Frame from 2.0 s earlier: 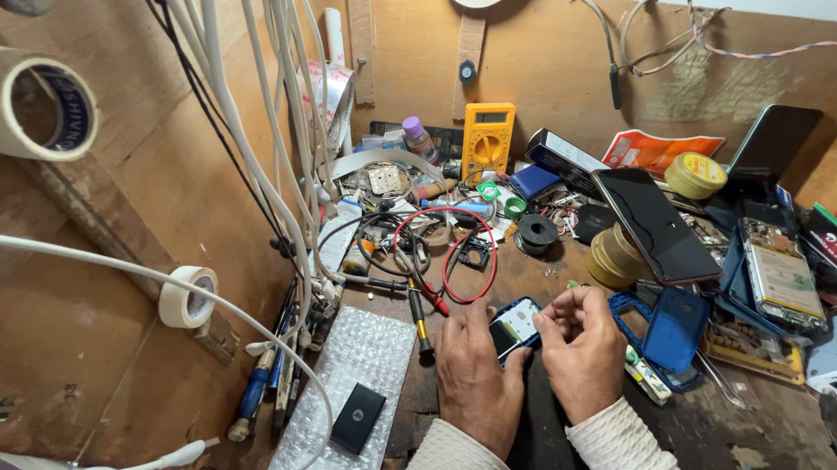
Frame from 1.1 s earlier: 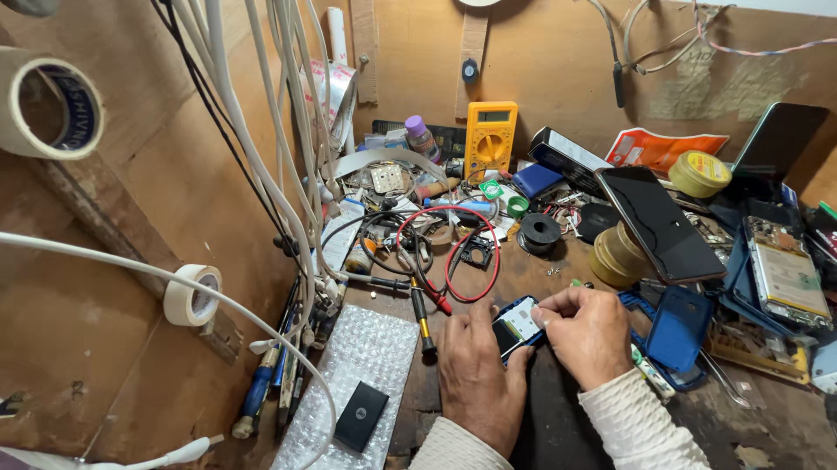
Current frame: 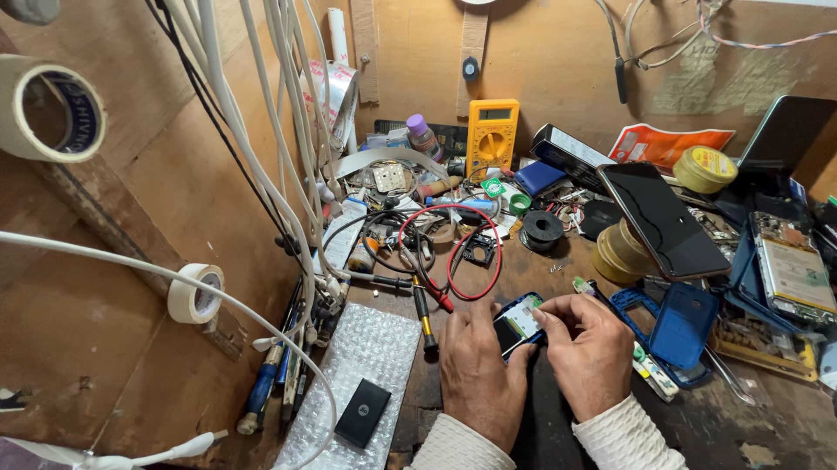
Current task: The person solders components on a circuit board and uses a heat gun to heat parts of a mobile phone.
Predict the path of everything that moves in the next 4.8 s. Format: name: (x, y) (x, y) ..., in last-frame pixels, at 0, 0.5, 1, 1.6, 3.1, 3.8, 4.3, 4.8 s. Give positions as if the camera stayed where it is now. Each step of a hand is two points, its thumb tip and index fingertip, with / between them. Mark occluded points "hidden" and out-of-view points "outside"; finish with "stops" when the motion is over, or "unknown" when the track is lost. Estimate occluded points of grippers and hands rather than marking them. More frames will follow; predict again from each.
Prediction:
white keypad dome sheet: (524, 317) (522, 317) (518, 315) (520, 314) (709, 321) (673, 339) (674, 335) (675, 330)
green and white toothbrush: (636, 350) (636, 350) (636, 350) (636, 350) (636, 350) (636, 350) (617, 327) (614, 322)
left hand: (526, 352)/(492, 304) (524, 348)/(492, 303) (524, 347)/(490, 302) (522, 345)/(490, 301) (518, 350)/(481, 293) stops
right hand: (539, 311)/(546, 312) (538, 313)/(543, 309) (529, 313)/(537, 305) (533, 307)/(535, 303) (716, 328)/(725, 323) (711, 350)/(693, 331) (609, 334)/(626, 330) (601, 328)/(602, 285)

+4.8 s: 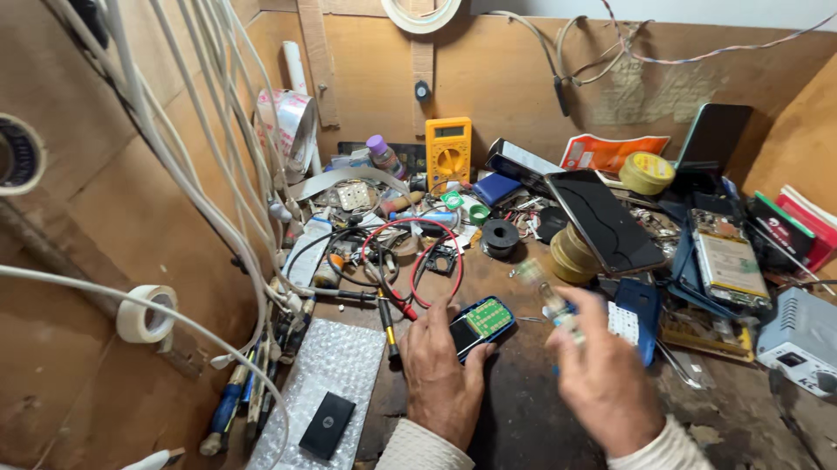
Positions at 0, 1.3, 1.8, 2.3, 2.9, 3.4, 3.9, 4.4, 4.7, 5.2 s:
green and white toothbrush: (562, 317) (516, 339) (517, 341) (530, 332) (529, 330) (494, 327) (565, 305) (554, 313) (574, 322) (574, 322)
right hand: (561, 327)/(562, 287) (508, 341)/(489, 307) (511, 348)/(490, 311) (525, 336)/(516, 309) (526, 332)/(515, 305) (500, 340)/(480, 306) (558, 305)/(564, 294) (536, 317)/(540, 307) (532, 318)/(549, 315) (531, 325)/(532, 314)

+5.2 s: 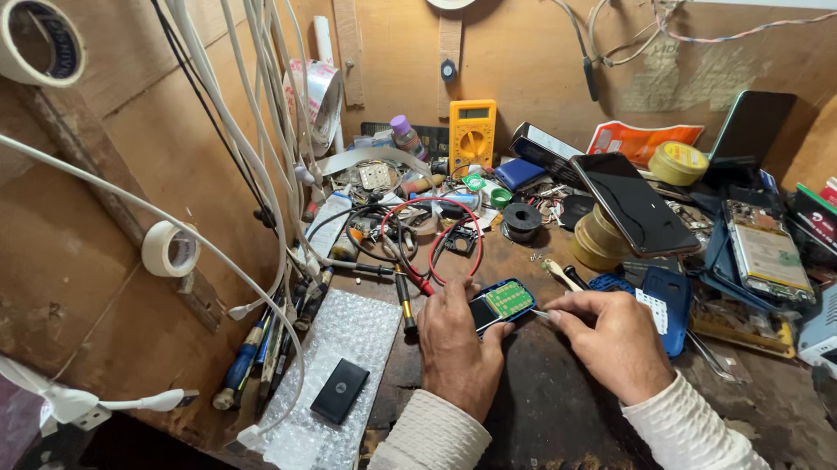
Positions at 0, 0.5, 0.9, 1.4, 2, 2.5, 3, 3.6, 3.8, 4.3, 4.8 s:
small metal blade: (540, 313) (533, 302) (527, 293) (500, 295) (498, 297) (499, 296) (498, 295) hidden hidden hidden hidden
right hand: (553, 315)/(554, 305) (561, 317)/(564, 308) (541, 300)/(542, 290) (508, 299)/(506, 290) (512, 308)/(503, 293) stops

